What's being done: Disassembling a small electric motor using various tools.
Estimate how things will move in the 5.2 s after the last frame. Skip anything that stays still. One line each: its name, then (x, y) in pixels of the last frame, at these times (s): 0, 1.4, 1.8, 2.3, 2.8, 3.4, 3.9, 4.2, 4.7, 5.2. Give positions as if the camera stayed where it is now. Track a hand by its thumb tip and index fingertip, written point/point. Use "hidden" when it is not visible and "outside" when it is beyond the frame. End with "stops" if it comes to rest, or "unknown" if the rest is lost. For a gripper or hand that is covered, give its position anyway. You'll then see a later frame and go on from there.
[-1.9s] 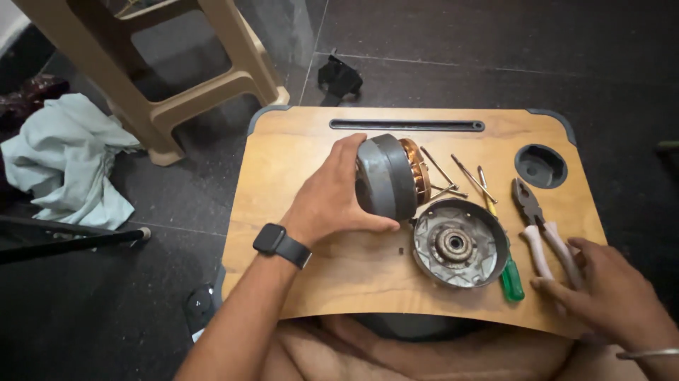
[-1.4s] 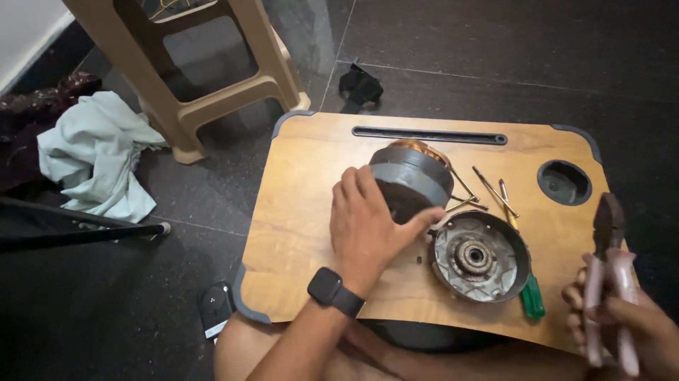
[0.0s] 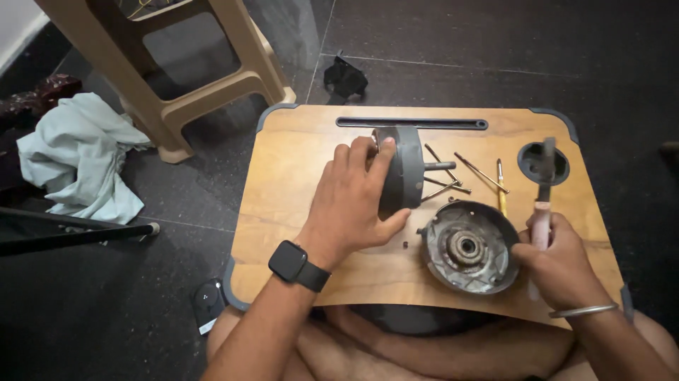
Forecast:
stator with copper windings: (387, 175) (390, 171) (387, 172) (389, 172) (384, 166) (390, 180) (396, 202) (398, 200) (386, 172) (378, 171)
gray motor end cover with label: (408, 168) (411, 155) (409, 156) (412, 155) (410, 152) (415, 165) (435, 190) (436, 189) (416, 167) (411, 169)
brass-colored rotor with shaft: (437, 166) (425, 135) (425, 135) (427, 134) (431, 142) (436, 151) hidden hidden hidden (438, 160)
pliers with pale pink handles: (543, 212) (485, 223) (475, 189) (495, 178) (504, 203) (490, 232) (478, 162) (461, 158) (462, 162) (480, 272)
left hand: (403, 213)/(386, 140) (413, 208)/(366, 129) (414, 208)/(361, 130) (413, 205)/(364, 132) (411, 196)/(359, 128) (405, 213)/(376, 138) (409, 202)/(363, 163) (426, 205)/(405, 183) (412, 208)/(367, 133) (405, 208)/(378, 131)
right hand: (517, 249)/(529, 230) (488, 255)/(473, 243) (474, 212)/(472, 204) (480, 206)/(482, 194) (483, 219)/(482, 201) (482, 252)/(478, 242) (442, 180)/(458, 172) (430, 180)/(445, 169) (430, 186)/(442, 167) (468, 305)/(491, 249)

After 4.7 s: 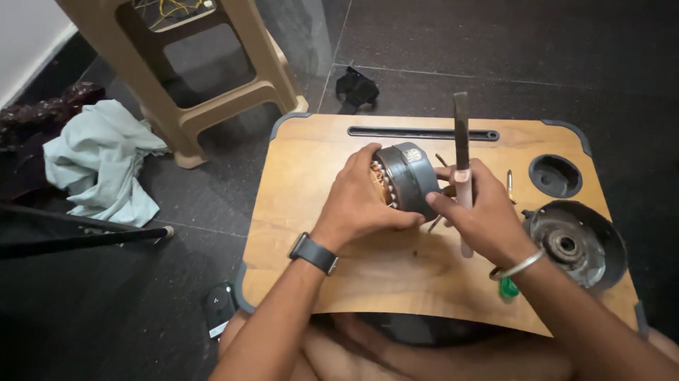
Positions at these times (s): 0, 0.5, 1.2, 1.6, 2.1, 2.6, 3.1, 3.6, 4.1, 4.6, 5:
stator with copper windings: (390, 182) (383, 181) (385, 184) (389, 186) (389, 186) (391, 193) (370, 186) (370, 195) (380, 184) (385, 184) (386, 188)
gray motor end cover with label: (420, 178) (415, 180) (417, 181) (420, 182) (424, 185) (431, 188) (406, 178) (407, 206) (416, 178) (421, 179) (437, 183)
brass-colored rotor with shaft: hidden (441, 172) (439, 174) (443, 176) hidden hidden hidden hidden (434, 173) (430, 176) (427, 179)
pliers with pale pink handles: (464, 175) (480, 282) (415, 273) (430, 274) stops
left hand: (415, 217)/(373, 144) (409, 218)/(384, 143) (410, 223)/(384, 143) (409, 228)/(387, 145) (405, 230)/(384, 144) (407, 238)/(387, 151) (394, 224)/(363, 147) (395, 220)/(360, 150) (406, 220)/(382, 143) (404, 220)/(384, 142) (401, 227)/(384, 148)
right hand: (433, 197)/(445, 179) (469, 314)/(493, 260) (431, 296)/(422, 255) (454, 222)/(462, 172) (429, 225)/(392, 142) (435, 223)/(395, 156) (433, 231)/(414, 185) (361, 169)/(362, 140) (437, 226)/(385, 147) (429, 228)/(393, 144) (441, 183)/(418, 152)

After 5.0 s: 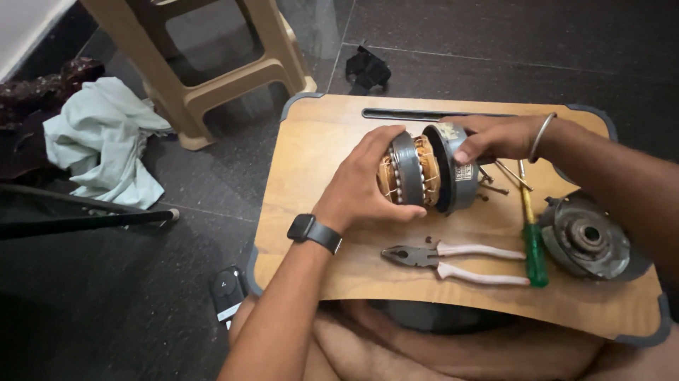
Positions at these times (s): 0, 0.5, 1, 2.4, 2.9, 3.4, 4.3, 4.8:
stator with copper windings: (404, 170) (395, 166) (385, 166) (406, 159) (442, 155) stops
gray motor end cover with label: (454, 166) (477, 164) (491, 164) (522, 251) (491, 195) (500, 197) (482, 217) (465, 216)
brass-colored rotor with shaft: (445, 161) (440, 164) (452, 168) (496, 215) (491, 157) (514, 152) (512, 190) (497, 192)
left hand: (419, 211)/(403, 128) (407, 205)/(384, 126) (396, 207)/(371, 131) (412, 198)/(363, 125) (525, 229)/(420, 166) (530, 229)/(441, 147) (526, 274)/(444, 154) (511, 274)/(438, 155)
right hand: (460, 165)/(434, 134) (481, 207)/(464, 122) (494, 193)/(473, 122) (553, 253)/(534, 192) (529, 200)/(518, 168) (554, 232)/(539, 157) (560, 185)/(519, 160) (511, 141)/(500, 149)

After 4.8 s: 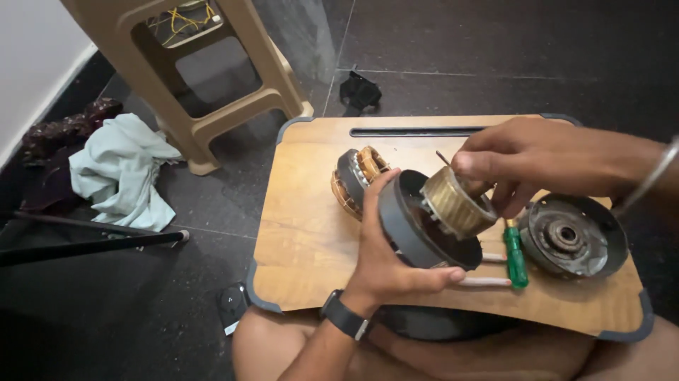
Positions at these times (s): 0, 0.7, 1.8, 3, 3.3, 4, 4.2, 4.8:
gray motor end cover with label: (419, 225) (415, 197) (400, 217) (455, 209) (446, 214) (430, 183) (426, 179) (413, 174)
brass-colored rotor with shaft: (458, 202) (450, 185) (441, 201) (423, 178) (404, 188) (454, 205) (450, 199) (442, 189)
left hand: (456, 277)/(397, 170) (448, 248)/(394, 141) (437, 278)/(384, 162) (439, 252)/(358, 192) (475, 258)/(385, 198) (419, 206)/(424, 182) (408, 205)/(408, 176) (405, 200)/(406, 175)
right hand: (461, 156)/(464, 163) (457, 165)/(450, 181) (442, 225)/(448, 177) (503, 219)/(464, 208) (479, 248)/(464, 211) (498, 187)/(445, 210) (451, 230)/(486, 169) (483, 194)/(485, 164)

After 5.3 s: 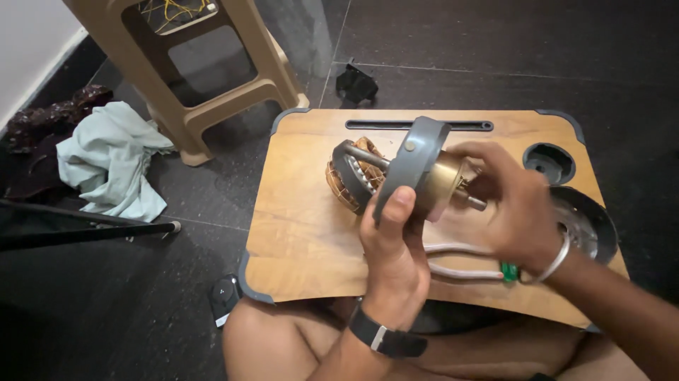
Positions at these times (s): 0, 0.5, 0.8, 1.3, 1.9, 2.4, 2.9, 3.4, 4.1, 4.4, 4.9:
gray motor end cover with label: (412, 169) (410, 163) (411, 165) (410, 165) (432, 174) (402, 168) (414, 172) (411, 171) (418, 175) (421, 174) (428, 172)
brass-colored rotor with shaft: (441, 183) (440, 179) (440, 183) (437, 181) (456, 188) (429, 180) (440, 188) (439, 187) (456, 196) (467, 197) (467, 206)
left hand: (403, 197)/(404, 171) (400, 191)/(410, 172) (400, 188)/(409, 170) (397, 188)/(404, 170) (425, 173)/(444, 189) (397, 172)/(421, 180) (412, 179)/(426, 180) (410, 181)/(424, 175) (402, 184)/(425, 177) (417, 199)/(401, 163) (419, 200)/(398, 158)
right hand: (439, 206)/(453, 166) (437, 228)/(446, 177) (446, 215)/(455, 177) (454, 219)/(475, 158) (444, 219)/(442, 199) (485, 197)/(492, 166) (451, 197)/(440, 180) (474, 223)/(489, 179) (433, 228)/(454, 182) (457, 218)/(464, 160) (430, 242)/(476, 192)

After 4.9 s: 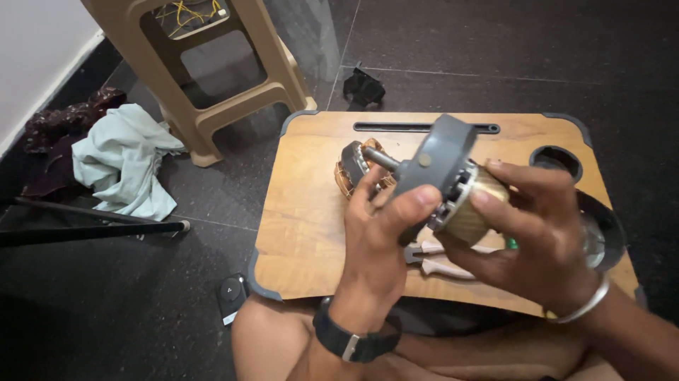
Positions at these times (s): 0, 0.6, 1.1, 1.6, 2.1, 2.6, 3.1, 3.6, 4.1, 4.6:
gray motor end cover with label: (433, 173) (439, 208) (438, 182) (422, 183) (430, 185) (418, 179) (426, 192) (457, 182) (456, 157) (459, 164)
brass-colored rotor with shaft: (471, 205) (475, 249) (462, 227) (443, 225) (451, 241) (439, 224) (446, 242) (479, 232) (467, 209) (419, 172)
left hand: (424, 198)/(403, 159) (362, 239)/(378, 186) (400, 212)/(406, 151) (393, 196)/(385, 172) (395, 217)/(384, 174) (371, 183)/(389, 163) (393, 202)/(384, 188) (415, 220)/(389, 196) (477, 195)/(478, 192) (406, 193)/(412, 142)
right hand: (434, 242)/(479, 191) (498, 215)/(435, 218) (499, 203)/(440, 198) (408, 245)/(477, 213) (489, 221)/(436, 205) (409, 251)/(467, 205) (473, 235)/(431, 223) (459, 242)/(507, 212) (455, 250)/(505, 197) (471, 205)/(473, 90)

